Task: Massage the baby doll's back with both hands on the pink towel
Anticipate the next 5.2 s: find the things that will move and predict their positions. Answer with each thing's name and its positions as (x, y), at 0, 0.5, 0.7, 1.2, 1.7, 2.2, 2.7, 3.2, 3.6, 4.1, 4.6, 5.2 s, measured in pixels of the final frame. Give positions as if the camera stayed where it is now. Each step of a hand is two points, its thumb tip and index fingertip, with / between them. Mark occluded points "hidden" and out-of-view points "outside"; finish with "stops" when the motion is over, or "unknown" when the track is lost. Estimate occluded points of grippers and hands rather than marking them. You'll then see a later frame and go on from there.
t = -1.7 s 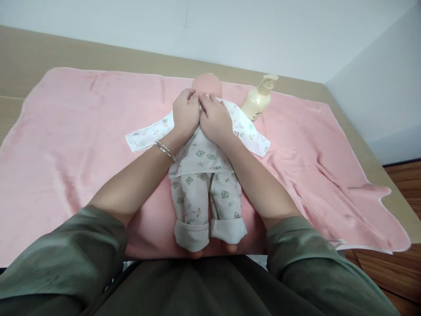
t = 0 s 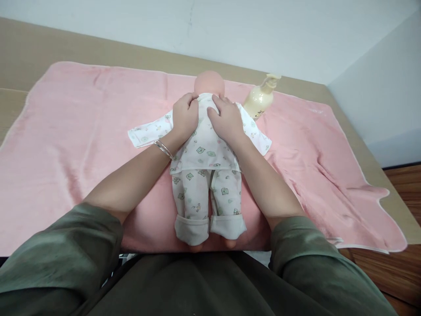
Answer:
left hand: (194, 101)/(202, 100) (192, 100)/(201, 99) (193, 101)/(201, 101) (194, 101)/(202, 101) (192, 100)/(200, 101) (192, 99)/(200, 101) (193, 98)/(199, 100) (209, 114)/(207, 105) (208, 107)/(205, 106) (215, 113)/(216, 111) (205, 100)/(201, 107) (202, 103)/(201, 110)
right hand: (211, 107)/(210, 95) (202, 114)/(193, 105) (210, 108)/(212, 95) (209, 106)/(219, 95) (202, 113)/(192, 101) (197, 122)/(190, 108) (199, 120)/(208, 104) (214, 107)/(207, 93) (209, 111)/(209, 102) (214, 102)/(217, 96) (209, 110)/(207, 101) (204, 114)/(203, 103)

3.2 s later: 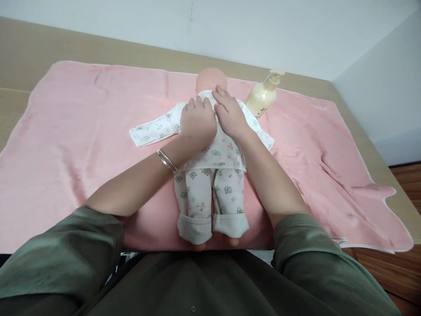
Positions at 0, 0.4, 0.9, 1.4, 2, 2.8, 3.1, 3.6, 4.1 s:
left hand: (211, 112)/(209, 103) (210, 105)/(207, 104) (217, 111)/(219, 110) (207, 98)/(203, 106) (204, 101)/(203, 108) (205, 103)/(205, 105) (201, 104)/(205, 109) (200, 106)/(208, 100) (204, 106)/(205, 101)
right hand: (216, 105)/(209, 91) (211, 109)/(211, 100) (216, 100)/(219, 93) (211, 108)/(209, 99) (206, 112)/(205, 101) (209, 117)/(212, 102) (208, 114)/(202, 99) (212, 107)/(213, 93) (216, 108)/(216, 98)

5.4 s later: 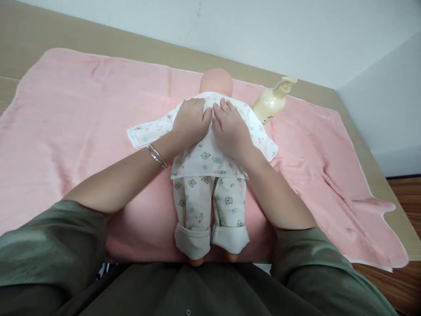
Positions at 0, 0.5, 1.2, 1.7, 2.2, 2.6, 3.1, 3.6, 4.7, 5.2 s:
left hand: (208, 107)/(210, 113) (211, 113)/(216, 107) (210, 110)/(211, 99) (213, 118)/(210, 101) (217, 117)/(215, 107) (206, 108)/(208, 108) (205, 106)/(210, 108) (204, 107)/(207, 113) unknown
right hand: (215, 118)/(213, 104) (218, 109)/(219, 112) (218, 110)/(221, 100) (220, 110)/(221, 102) (219, 113)/(217, 103) (216, 114)/(220, 101) (216, 111)/(211, 99) (217, 114)/(213, 95) (223, 109)/(218, 92) (272, 70)/(281, 40)

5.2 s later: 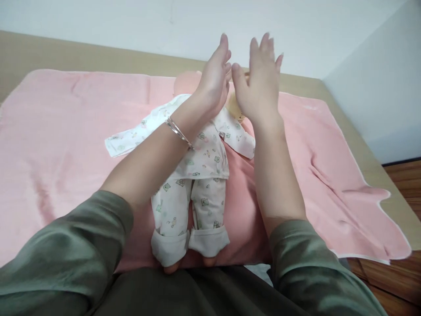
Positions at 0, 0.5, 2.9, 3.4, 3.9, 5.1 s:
left hand: (217, 37)/(226, 48) (223, 42)/(244, 51) unknown
right hand: (232, 66)/(238, 37) (229, 68)/(226, 70) (128, 75)/(153, 44) (127, 45)/(86, 17) unknown

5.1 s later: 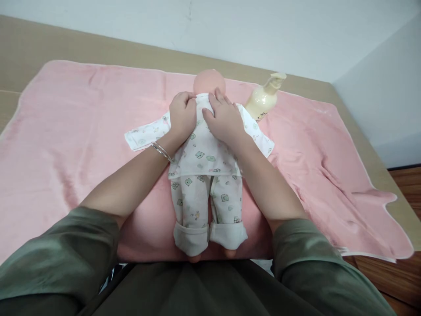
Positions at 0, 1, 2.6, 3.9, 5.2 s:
left hand: (191, 101)/(197, 101) (191, 101)/(197, 101) (208, 107)/(199, 115) (202, 107)/(205, 109) (199, 105)/(200, 117)
right hand: (206, 108)/(210, 94) (196, 120)/(195, 106) (212, 112)/(213, 107) (212, 110)/(208, 112) (207, 119)/(201, 106)

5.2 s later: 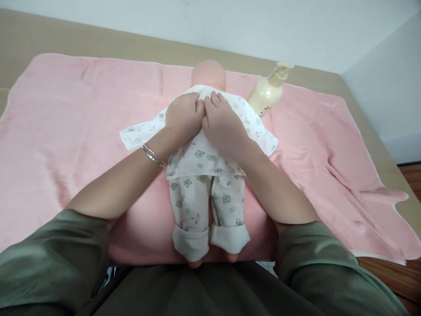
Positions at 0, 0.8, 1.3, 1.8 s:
right hand: (206, 115)/(200, 101) (209, 104)/(209, 109) (209, 109)/(208, 113) (205, 107)/(207, 90)

